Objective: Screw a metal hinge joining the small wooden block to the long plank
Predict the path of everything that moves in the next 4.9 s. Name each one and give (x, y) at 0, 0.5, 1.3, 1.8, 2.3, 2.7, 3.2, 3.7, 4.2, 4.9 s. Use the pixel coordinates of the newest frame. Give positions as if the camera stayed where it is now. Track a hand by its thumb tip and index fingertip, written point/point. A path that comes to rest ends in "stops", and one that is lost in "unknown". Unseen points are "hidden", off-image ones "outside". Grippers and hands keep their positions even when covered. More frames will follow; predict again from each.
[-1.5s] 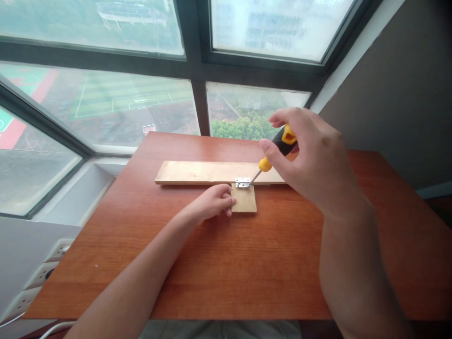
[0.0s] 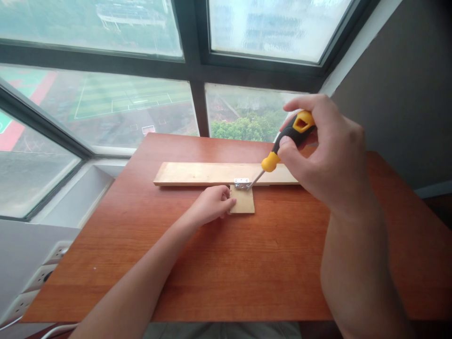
yellow and black screwdriver: (277, 153) (295, 160) (259, 195) (258, 201) (257, 206) hidden hidden hidden (260, 204) (264, 203)
left hand: (237, 201)/(231, 204) (232, 192)/(228, 193) (237, 187)/(237, 187) (237, 185)/(235, 186) (236, 183)/(236, 185) (238, 182)/(234, 184) (241, 170)/(233, 175) (222, 188)/(220, 192) (217, 195)/(217, 198) (237, 186)/(238, 188)
right hand: (287, 142)/(283, 112) (284, 156)/(269, 151) (246, 207)/(254, 195) (248, 213)/(247, 197) (252, 210)/(245, 198) (249, 209)/(242, 193) (252, 207)/(244, 201) (251, 210)/(245, 200) (250, 210)/(244, 194) (255, 209)/(253, 206)

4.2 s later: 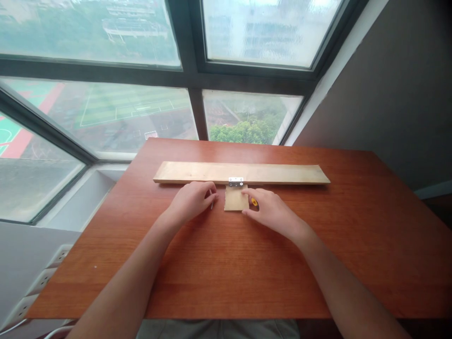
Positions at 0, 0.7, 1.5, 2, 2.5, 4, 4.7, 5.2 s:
left hand: (214, 196)/(214, 199) (233, 187)/(234, 189) (241, 184)/(238, 185) (244, 182)/(237, 185) (246, 183)/(237, 184) (243, 184)/(240, 184) (247, 177)/(233, 182) (243, 179)/(236, 183)
right hand: (246, 210)/(241, 195) (250, 209)/(249, 206) stops

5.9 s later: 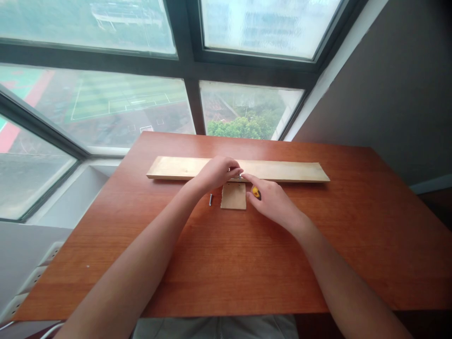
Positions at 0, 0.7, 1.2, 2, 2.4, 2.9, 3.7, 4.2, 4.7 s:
yellow and black screwdriver: (257, 194) (258, 197) (259, 197) (291, 181) (261, 138) (253, 139) (237, 140) (235, 141) (239, 145)
silver screw: (241, 174) (220, 186) (218, 208) stops
left hand: (241, 171)/(237, 177) (222, 186)/(214, 194) (217, 186)/(210, 192) (218, 178)/(213, 161) (219, 179)/(214, 163) stops
right hand: (250, 193)/(241, 175) (251, 194)/(243, 186) (250, 197)/(244, 189) (272, 152)/(269, 131) (269, 88)/(266, 77) (265, 94)/(260, 94) (237, 106)/(235, 105) (224, 115)/(244, 119) (228, 120)/(253, 124)

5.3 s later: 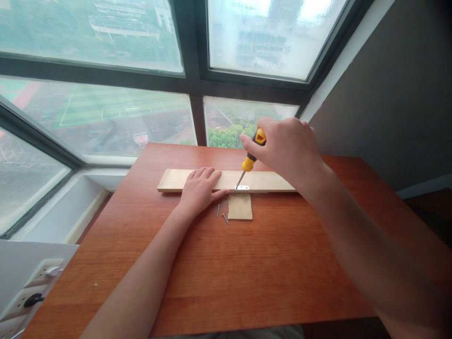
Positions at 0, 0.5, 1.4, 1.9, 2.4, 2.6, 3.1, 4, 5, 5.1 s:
yellow and black screwdriver: (251, 158) (250, 158) (249, 156) (255, 165) (262, 169) (262, 170) (258, 168) (257, 168) (259, 174) (259, 175)
long wooden plank: (245, 181) (245, 181) (245, 181) (245, 185) (248, 189) stops
small metal hinge: (242, 187) (242, 187) (242, 187) (244, 192) (246, 196) stops
right hand: (241, 138)/(261, 140) (236, 136)/(262, 141) (252, 142)/(247, 126) (254, 150)/(257, 133) (271, 158)/(275, 135) (273, 157)/(272, 137) (263, 156)/(268, 135) (262, 158)/(267, 130) (254, 161)/(263, 135) (253, 162)/(262, 136)

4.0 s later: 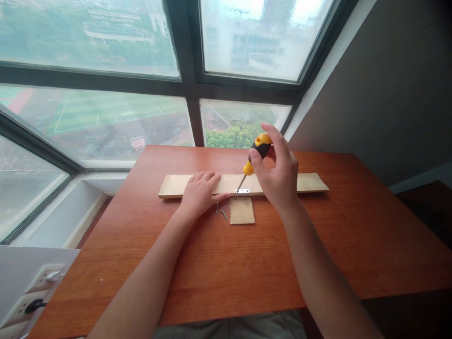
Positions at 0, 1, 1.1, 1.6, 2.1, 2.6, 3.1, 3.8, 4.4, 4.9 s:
yellow and black screwdriver: (251, 163) (253, 168) (253, 169) (253, 168) (253, 168) (251, 170) (252, 168) (253, 167) (251, 165) (265, 159)
silver screw: (217, 208) (217, 208) (217, 208) (218, 208) (221, 213) (225, 219) stops
left hand: (228, 194)/(222, 177) (229, 197)/(222, 178) (228, 192)/(222, 180) (215, 208)/(216, 215) (219, 217)/(221, 225) (227, 191)/(223, 185) (229, 197)/(222, 181) stops
right hand: (255, 153)/(259, 128) (248, 156)/(255, 133) (247, 157)/(254, 134) (250, 156)/(254, 136) (250, 157)/(258, 133) (252, 158)/(254, 143) (253, 157)/(256, 136) (257, 155)/(258, 134) (253, 157)/(256, 132) (271, 150)/(282, 119)

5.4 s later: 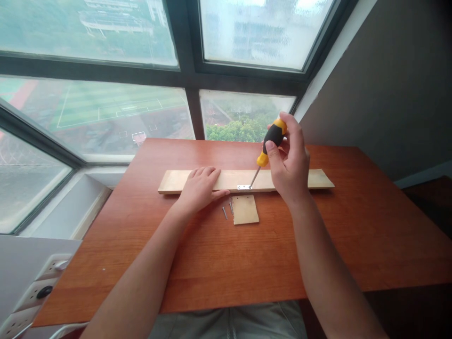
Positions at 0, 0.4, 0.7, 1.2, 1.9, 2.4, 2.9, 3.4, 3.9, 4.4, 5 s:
right hand: (270, 146)/(281, 116) (270, 146)/(280, 117) (267, 147)/(277, 117) (265, 147)/(274, 119) (265, 148)/(273, 120) (263, 147)/(272, 123) (270, 144)/(278, 121) stops

